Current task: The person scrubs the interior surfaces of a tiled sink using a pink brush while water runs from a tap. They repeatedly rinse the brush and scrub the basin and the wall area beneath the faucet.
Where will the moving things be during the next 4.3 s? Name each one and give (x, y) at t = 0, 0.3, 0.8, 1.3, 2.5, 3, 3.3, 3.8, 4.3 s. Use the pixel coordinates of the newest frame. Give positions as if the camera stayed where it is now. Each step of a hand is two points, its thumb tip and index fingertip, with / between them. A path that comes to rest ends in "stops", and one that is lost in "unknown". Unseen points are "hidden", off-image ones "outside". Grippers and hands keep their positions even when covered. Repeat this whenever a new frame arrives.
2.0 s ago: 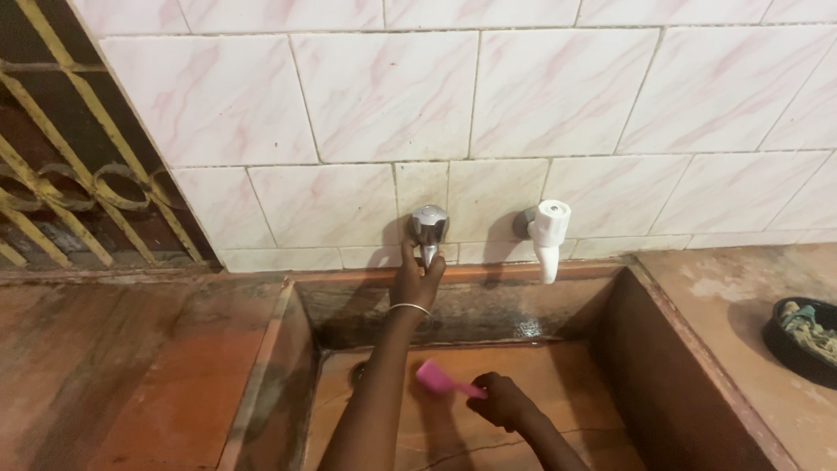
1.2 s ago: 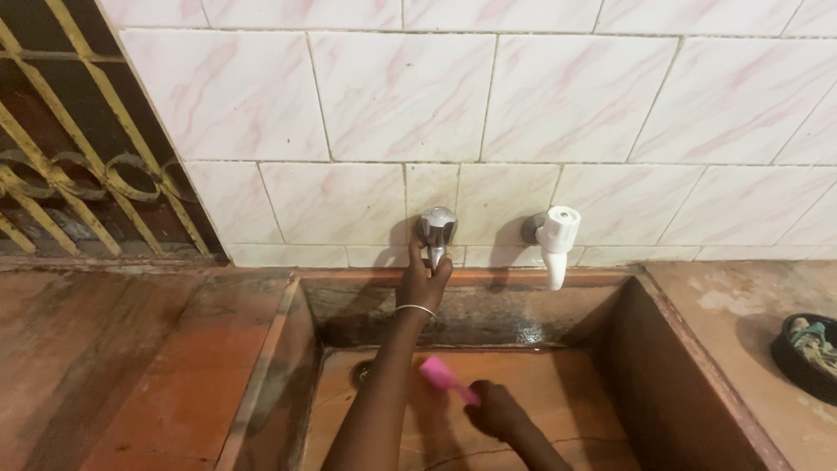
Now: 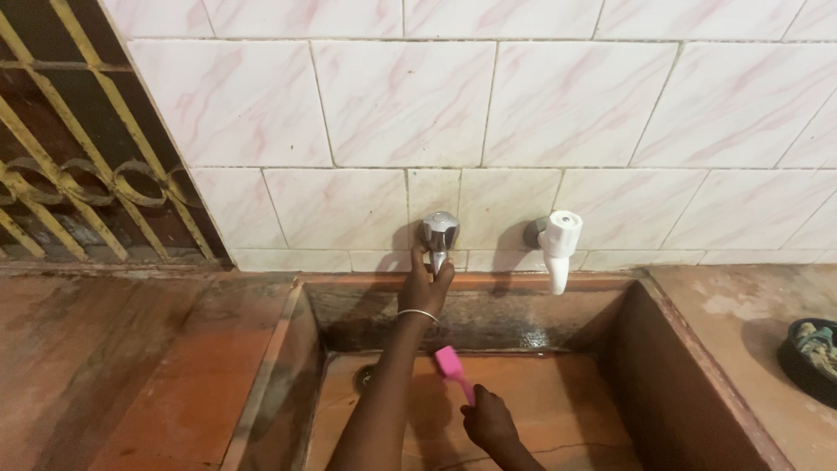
pink scrub brush: (459, 377) (419, 432) (577, 373) (447, 391) (507, 368) (580, 369) (474, 379) (475, 378) (471, 395)
right hand: (461, 410)/(470, 400) (430, 444)/(423, 428) (563, 379)/(577, 378) (468, 403)/(470, 391) (521, 382)/(525, 380) (572, 373)/(587, 386) (490, 391)/(495, 389) (492, 399)/(493, 386) (506, 404)/(501, 393)

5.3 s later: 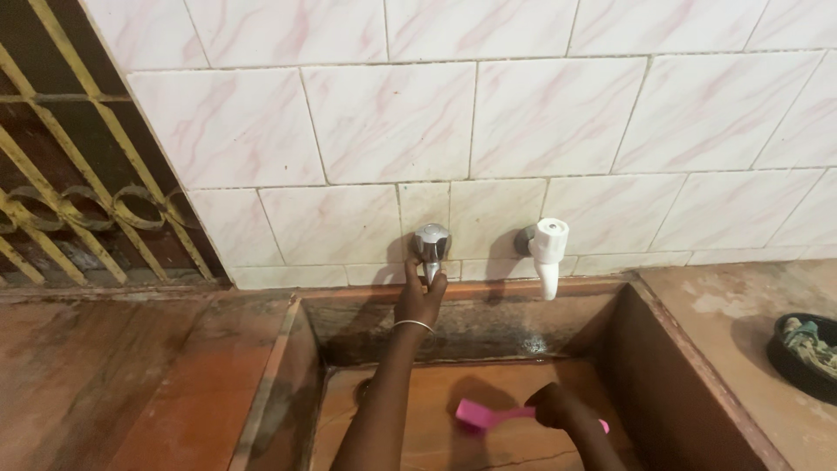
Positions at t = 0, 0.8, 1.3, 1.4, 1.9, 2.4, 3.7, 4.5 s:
pink scrub brush: (500, 415) (471, 411) (423, 451) (427, 434) (450, 396) (517, 376) (430, 439) (500, 378)
right hand: (539, 411)/(526, 409) (504, 413)/(501, 406) (455, 449)/(440, 441) (457, 434)/(450, 426) (469, 423)/(471, 415) (515, 408)/(518, 401) (465, 444)/(454, 439) (493, 411)/(504, 405)

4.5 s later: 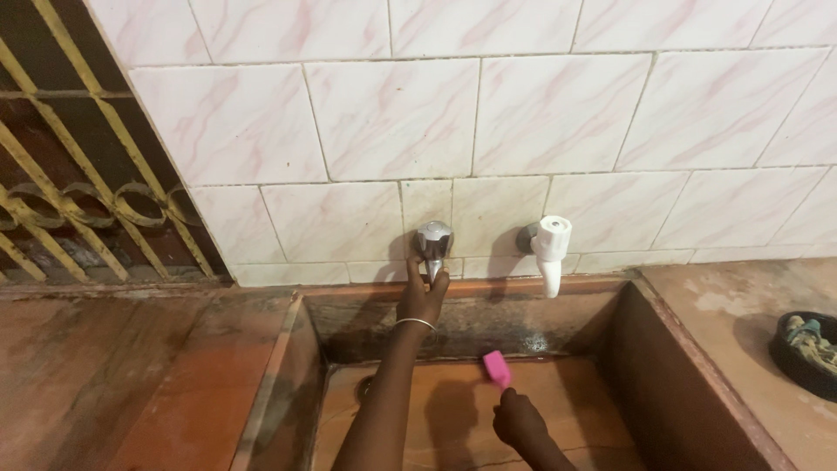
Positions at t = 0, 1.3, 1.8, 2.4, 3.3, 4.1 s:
pink scrub brush: (502, 377) (488, 380) (435, 414) (464, 397) (470, 393) (431, 432)
right hand: (495, 410)/(506, 404) (501, 405)/(508, 403) (464, 424)/(465, 419) (492, 413)/(497, 407) (487, 422)/(492, 412) (464, 442)/(458, 431)

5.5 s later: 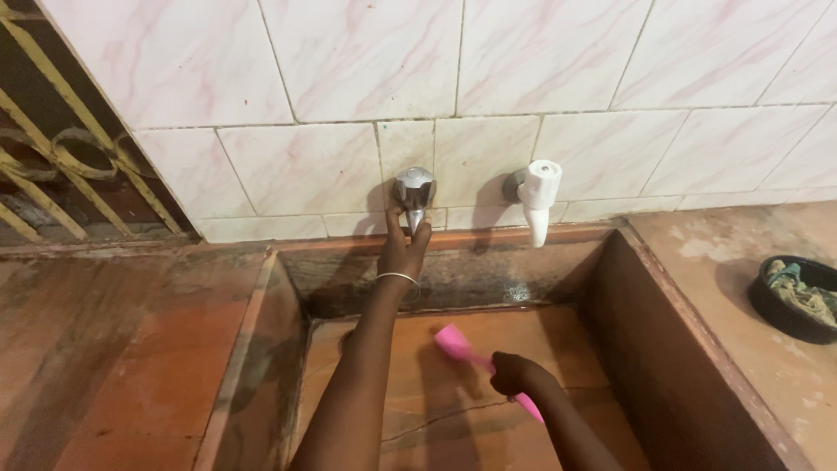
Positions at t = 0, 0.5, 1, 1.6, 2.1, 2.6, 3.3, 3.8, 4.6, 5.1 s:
pink scrub brush: (476, 358) (476, 359) (480, 369) (489, 401) (445, 347) (453, 342) (408, 361) (407, 362) (449, 338) (450, 338)
right hand: (501, 378)/(495, 379) (515, 373)/(509, 375) (521, 377)/(511, 376) (534, 378)/(522, 379) (457, 370)/(457, 364) (441, 363)/(447, 348) (416, 371)/(412, 358) (412, 373)/(411, 361) (467, 346)/(472, 336) (467, 345)/(474, 335)

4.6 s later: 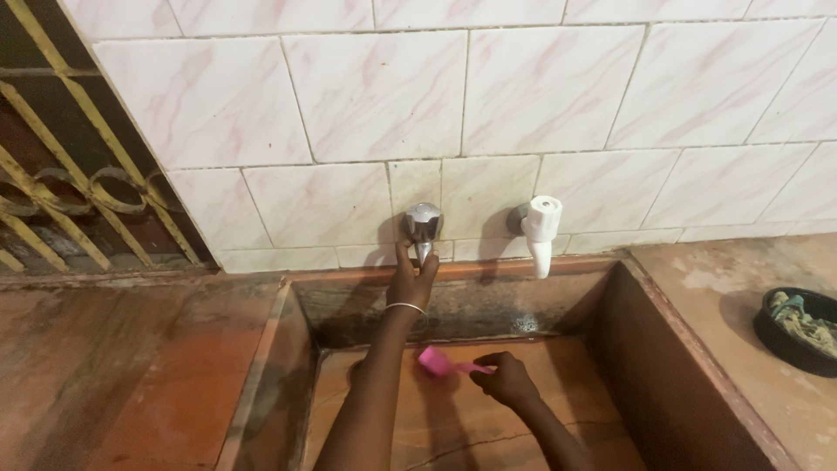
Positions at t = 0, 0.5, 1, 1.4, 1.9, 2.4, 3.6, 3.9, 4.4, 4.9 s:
pink scrub brush: (456, 366) (457, 365) (442, 379) (452, 369) (441, 372) (462, 397) (493, 354) (458, 365) (536, 358) (561, 357)
right hand: (474, 374)/(479, 364) (474, 373)/(480, 363) (465, 383)/(469, 372) (467, 382)/(471, 368) (456, 388)/(456, 376) (507, 371)/(504, 376) (503, 358)/(512, 358) (480, 373)/(487, 370) (526, 381)/(529, 383) (545, 381)/(551, 385)

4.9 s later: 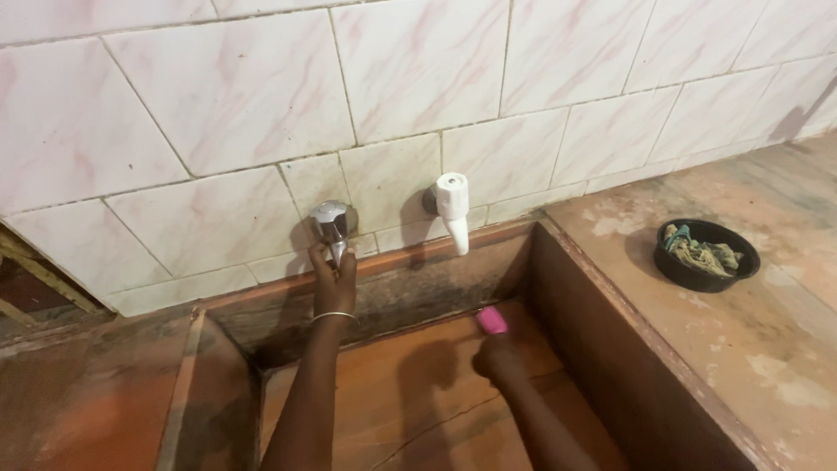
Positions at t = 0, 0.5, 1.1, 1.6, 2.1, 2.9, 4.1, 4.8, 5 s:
pink scrub brush: (496, 327) (474, 331) (511, 322) (513, 319) (511, 315) (479, 324) (452, 329) (468, 324) (422, 345)
right hand: (485, 353)/(491, 356) (484, 339)/(494, 349) (505, 329)/(528, 336) (512, 323)/(529, 334) (502, 320)/(526, 332) (500, 335)/(504, 342) (454, 352)/(460, 352) (461, 353)/(469, 349) (433, 362)/(439, 354)

